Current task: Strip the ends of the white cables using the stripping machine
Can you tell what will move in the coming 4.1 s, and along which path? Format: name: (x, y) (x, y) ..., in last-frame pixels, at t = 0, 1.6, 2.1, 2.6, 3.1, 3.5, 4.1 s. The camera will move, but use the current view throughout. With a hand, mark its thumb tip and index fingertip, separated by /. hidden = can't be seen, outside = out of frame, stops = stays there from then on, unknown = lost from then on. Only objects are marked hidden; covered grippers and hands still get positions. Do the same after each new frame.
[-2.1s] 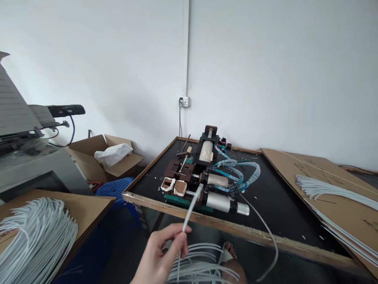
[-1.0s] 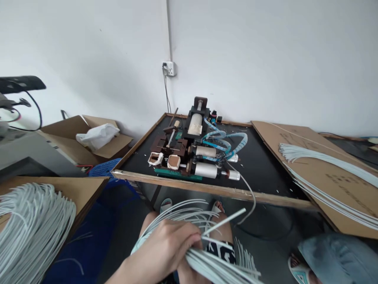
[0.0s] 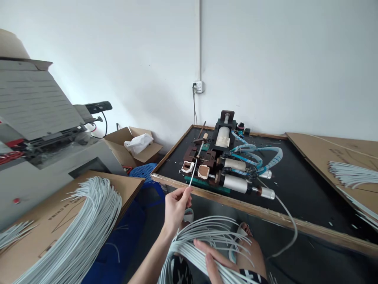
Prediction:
bundle of white cables: (192, 252) outside outside outside (193, 249) (188, 253) (190, 254)
single white cable: hidden hidden hidden (238, 243) (192, 195) (191, 186) (190, 186)
left hand: (193, 187)/(194, 194) (216, 226)/(222, 219) outside (233, 249)/(229, 268) (197, 196)/(197, 204) (196, 188)/(193, 196) (194, 183)/(192, 192)

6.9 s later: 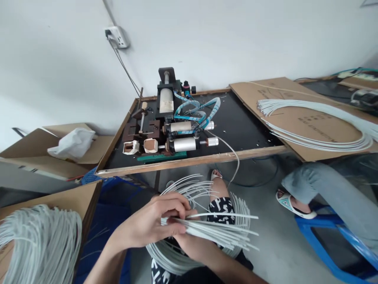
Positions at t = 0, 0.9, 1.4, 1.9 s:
bundle of white cables: (195, 229) (165, 219) (169, 219) hidden
single white cable: hidden (121, 173) (139, 169) (137, 168)
left hand: (187, 227)/(186, 224) (120, 174)/(132, 175) (140, 170)/(145, 174) (139, 167)/(145, 175)
right hand: (173, 223)/(167, 227) (199, 185)/(204, 194) (204, 185)/(205, 193) unknown

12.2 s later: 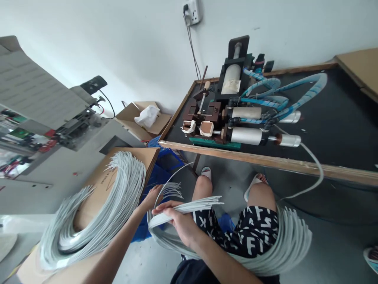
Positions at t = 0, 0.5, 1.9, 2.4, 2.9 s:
bundle of white cables: (168, 215) (178, 220) hidden (192, 224) (203, 207)
left hand: (164, 194)/(167, 187) (173, 190)/(170, 173) unknown
right hand: (163, 213)/(158, 212) (165, 221)/(158, 223) unknown

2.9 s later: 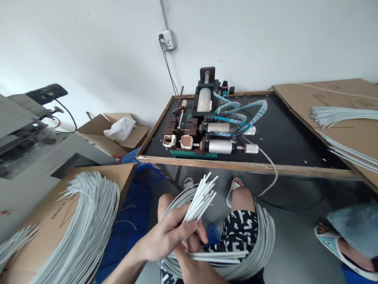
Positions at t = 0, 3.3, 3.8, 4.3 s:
bundle of white cables: (189, 221) hidden (198, 230) (200, 225)
single white cable: hidden (177, 177) (202, 202) hidden
left hand: (200, 222)/(206, 237) (181, 181)/(187, 181) (192, 201)/(200, 196) (201, 212)/(195, 233)

